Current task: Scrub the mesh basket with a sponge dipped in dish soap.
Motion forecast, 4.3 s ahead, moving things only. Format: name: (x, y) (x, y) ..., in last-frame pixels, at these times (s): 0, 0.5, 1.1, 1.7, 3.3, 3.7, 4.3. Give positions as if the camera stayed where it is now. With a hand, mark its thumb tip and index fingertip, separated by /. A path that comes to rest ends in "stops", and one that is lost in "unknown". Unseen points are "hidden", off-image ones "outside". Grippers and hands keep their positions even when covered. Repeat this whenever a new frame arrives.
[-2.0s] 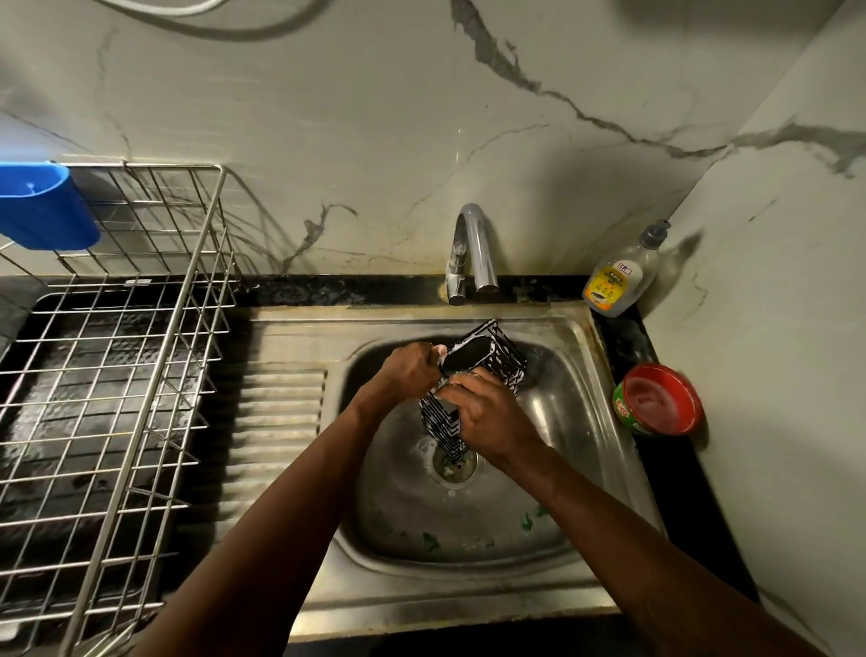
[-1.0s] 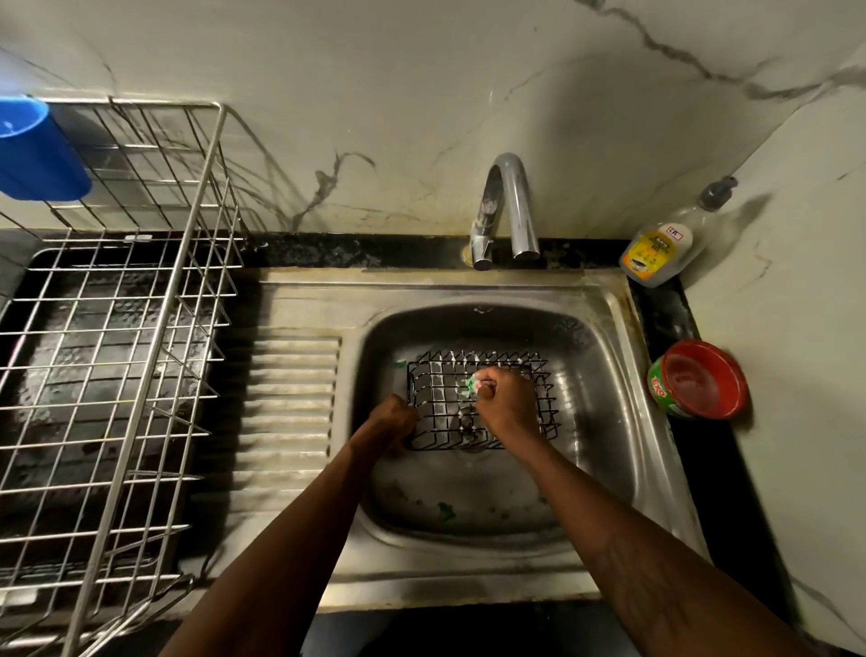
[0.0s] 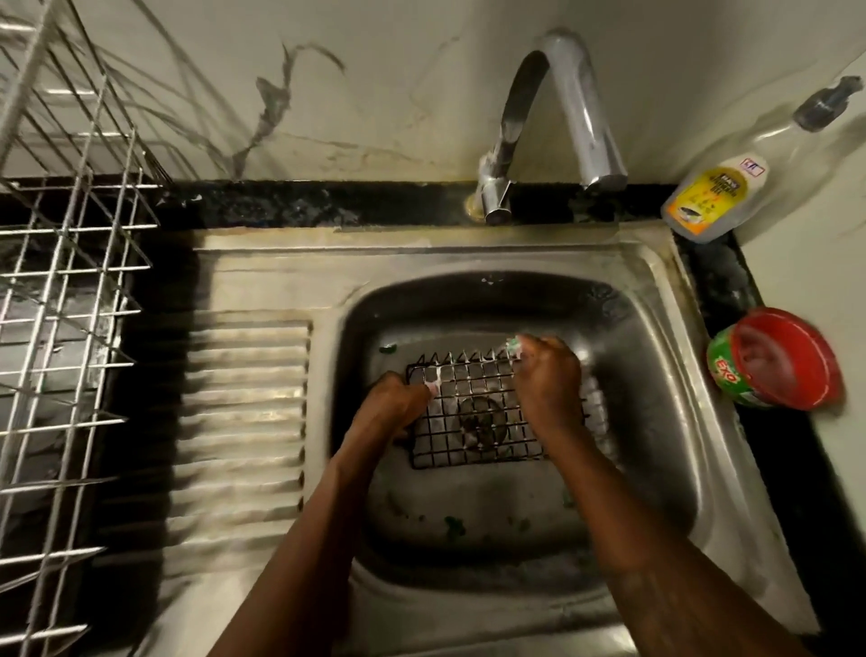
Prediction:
black wire mesh basket: (495, 409) (505, 400) (504, 389) (501, 399) (477, 407) stops
small green sponge: (514, 348) (510, 347) (457, 342) (427, 358) (446, 403) (446, 374) (450, 426)
left hand: (440, 381)/(420, 391) (432, 386)/(423, 385) (425, 375)/(429, 381) (411, 378)/(422, 384) (411, 359)/(409, 378) (410, 361)/(401, 368) (397, 373)/(394, 375)
right hand: (526, 360)/(516, 339) (525, 354)/(515, 340) (462, 347)/(452, 328) (438, 353)/(426, 343) (450, 402)/(440, 402) (460, 366)/(444, 365) (458, 422)/(444, 419)

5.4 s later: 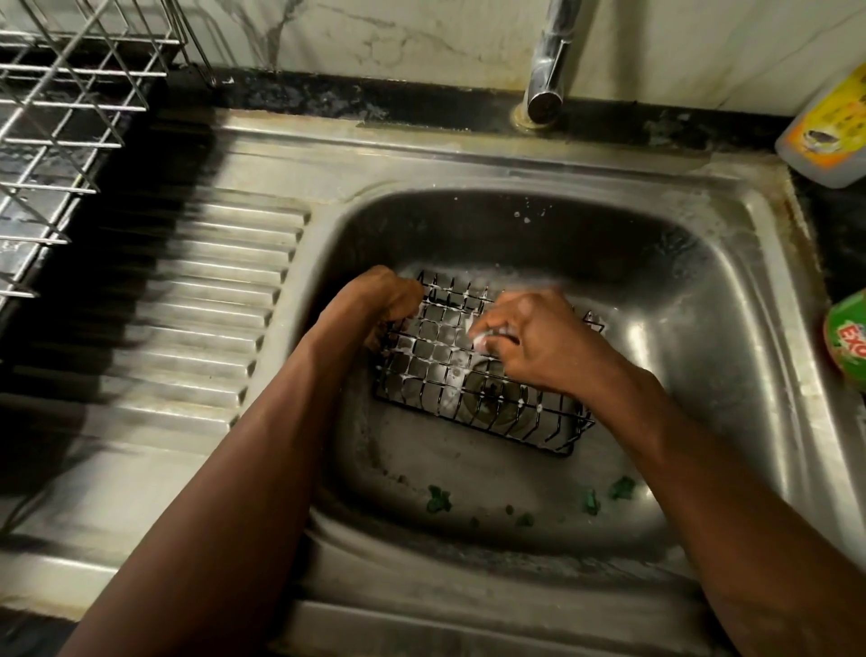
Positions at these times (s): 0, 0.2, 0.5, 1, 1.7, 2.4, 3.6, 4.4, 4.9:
black wire mesh basket: (487, 364) (488, 364) (485, 365) (486, 369) (484, 369) (482, 369) (484, 382) (483, 355) (492, 342)
small green sponge: (478, 335) (479, 382) (501, 304) (485, 401) (509, 397) (518, 413) (566, 413) (583, 377) (592, 352)
right hand: (481, 348)/(466, 340) (482, 371)/(464, 365) (516, 302)/(506, 290) (490, 390)/(476, 382) (512, 403)/(498, 390) (528, 403)/(514, 394) (564, 430)/(561, 415) (586, 387)/(581, 373) (611, 360)/(609, 359)

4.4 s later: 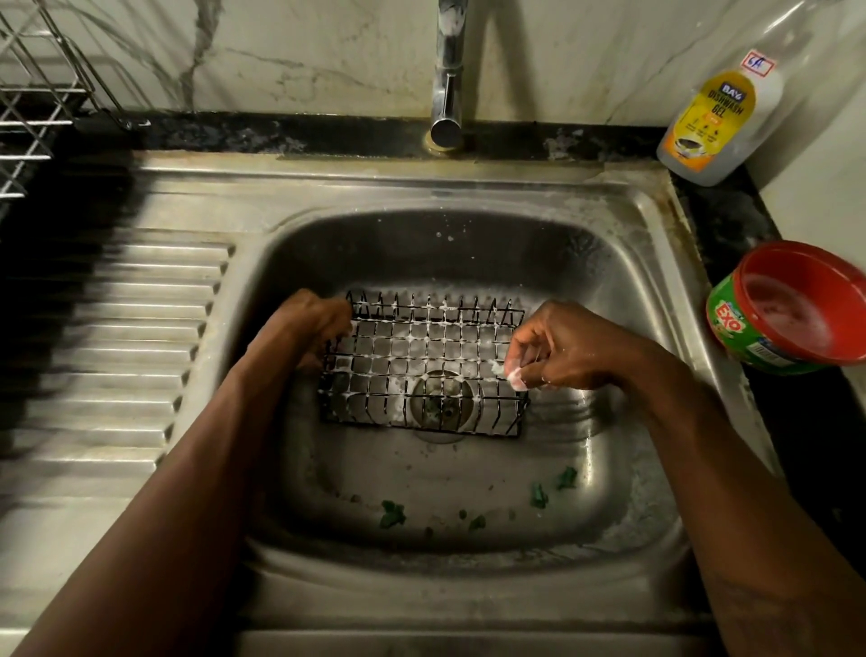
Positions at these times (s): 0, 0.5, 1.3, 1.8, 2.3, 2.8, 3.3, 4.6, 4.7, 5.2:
black wire mesh basket: (424, 366) (429, 352) (430, 353) (431, 354) (438, 355) (440, 357) (458, 359) (429, 227) (436, 234) (436, 273)
small green sponge: (513, 377) (521, 352) (516, 357) (468, 366) (421, 370) (421, 373) (474, 363) hidden hidden hidden
left hand: (346, 326)/(343, 328) (346, 328)/(347, 326) (352, 328)/(351, 328) (354, 326)/(351, 329) (356, 330)/(350, 335) (352, 340)/(348, 340) (370, 345)/(375, 353) (465, 233)/(460, 172) (436, 194)/(389, 137) (489, 230)/(502, 237)
right hand: (516, 385)/(511, 373) (539, 357)/(536, 357) (523, 374)/(517, 360) (493, 371)/(493, 352) (433, 381)/(427, 364) (429, 377)/(426, 364) (483, 367)/(478, 353) (525, 286)/(506, 314) (530, 295)/(513, 313) (573, 231)/(533, 278)

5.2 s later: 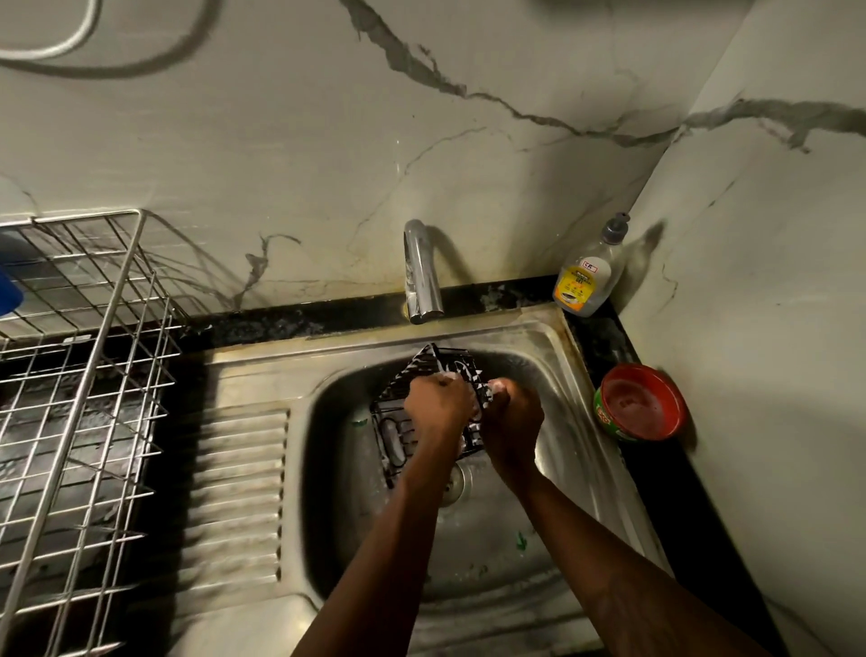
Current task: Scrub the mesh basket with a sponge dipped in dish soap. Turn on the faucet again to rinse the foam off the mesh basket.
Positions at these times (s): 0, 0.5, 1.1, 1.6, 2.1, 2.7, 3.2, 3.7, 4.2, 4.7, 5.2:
black wire mesh basket: (428, 413) (434, 439) (447, 443) (447, 443) (447, 443) (444, 444) (444, 449) (435, 454) (463, 446) (470, 463) (467, 468)
left hand: (456, 386)/(465, 390) (511, 411)/(503, 419) (589, 381)/(592, 388) (450, 350)/(442, 359) (421, 314)/(421, 323) (412, 372)/(416, 384) (401, 412)/(408, 416) (396, 414)/(403, 412) (429, 405)/(433, 407) (440, 408)/(446, 406) (442, 407)/(446, 403)
right hand: (504, 381)/(487, 403) (515, 404)/(509, 415) (629, 376)/(625, 376) (509, 367)/(501, 367) (452, 373)/(448, 389) (442, 403)/(431, 401) (431, 404)/(416, 400) (427, 410)/(408, 403) (451, 396)/(437, 393) (457, 406)/(450, 405) (455, 408)/(451, 413)

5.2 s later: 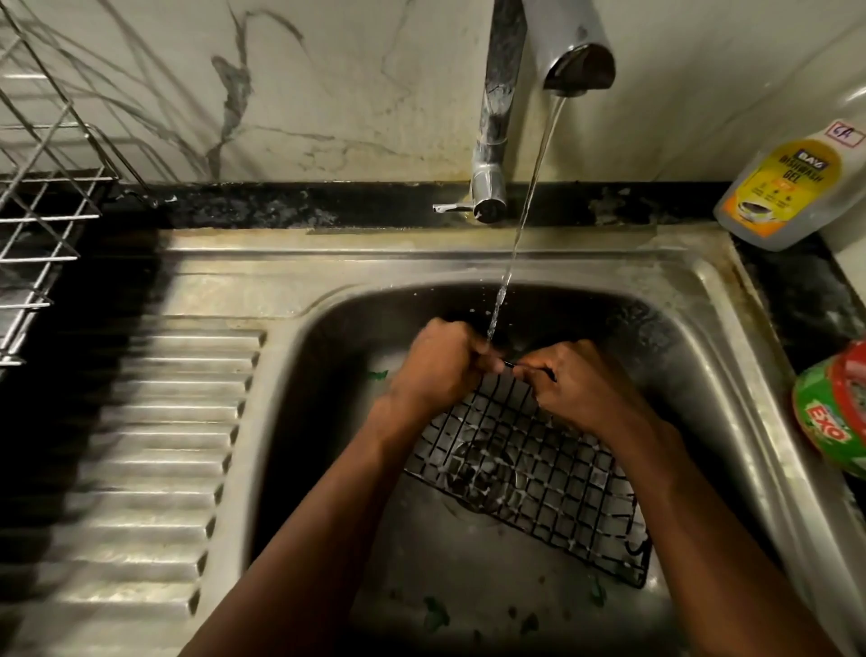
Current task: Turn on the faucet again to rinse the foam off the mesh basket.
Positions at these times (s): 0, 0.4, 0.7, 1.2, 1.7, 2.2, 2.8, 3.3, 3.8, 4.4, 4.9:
black wire mesh basket: (532, 467) (526, 466) (534, 487) (522, 505) (522, 503) (513, 495) (528, 489) (533, 494) (517, 498) (497, 503) (505, 500)
left hand: (502, 367)/(508, 363) (464, 359)/(464, 350) (477, 366)/(465, 383) (486, 366)/(488, 372) (485, 376)/(489, 369) (467, 376)/(469, 380) (459, 369)/(461, 371) (490, 368)/(492, 371) (460, 368)/(467, 373) (478, 366)/(475, 363) (465, 358)/(469, 362)
right hand: (521, 372)/(514, 379) (521, 370)/(524, 388) (509, 371)/(540, 392) (506, 379)/(508, 391) (513, 379)/(516, 390) (528, 373)/(506, 336) (542, 367)/(514, 337) (519, 361)/(498, 361) (492, 373)/(471, 355) (485, 356)/(472, 342) (513, 362)/(502, 352)

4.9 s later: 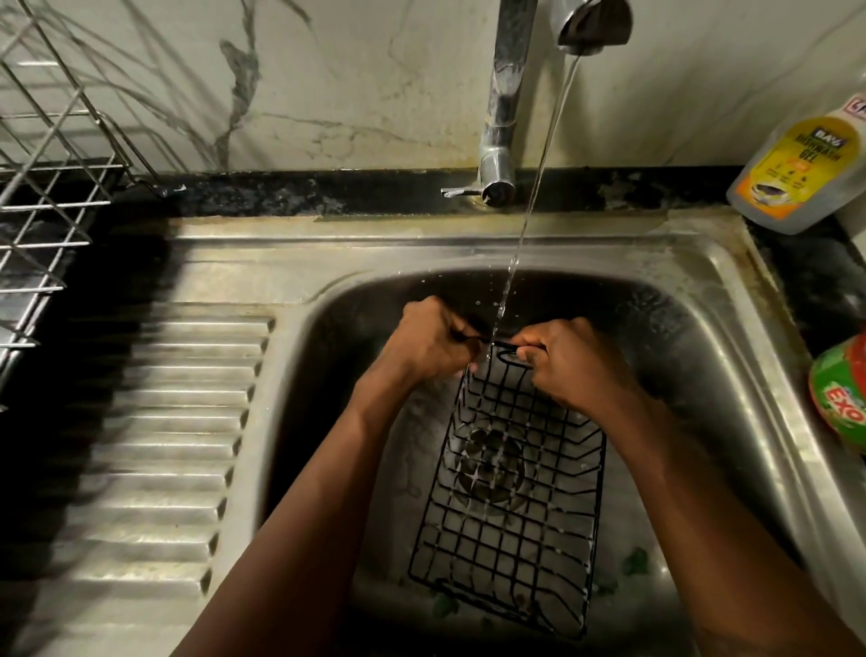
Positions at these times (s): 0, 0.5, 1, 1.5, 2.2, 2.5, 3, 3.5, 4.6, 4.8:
black wire mesh basket: (514, 488) (515, 496) (464, 487) (459, 487) (485, 457) (477, 468) (468, 477) (485, 446) (469, 462) (467, 462)
left hand: (474, 346)/(477, 350) (503, 356)/(490, 364) (472, 352)/(476, 359) (455, 340)/(454, 353) (482, 359)/(465, 369) (487, 358)/(475, 371) (491, 351)/(480, 362) (484, 358)/(472, 363) (475, 359)/(481, 358) (492, 353)/(492, 357)
right hand: (522, 351)/(510, 341) (529, 359)/(511, 360) (502, 374)/(472, 359) (494, 363)/(480, 333) (531, 345)/(530, 322) (510, 343)/(504, 326) (508, 347)/(495, 326) (528, 339)/(518, 314) (504, 345)/(489, 323) (504, 352)/(480, 328)

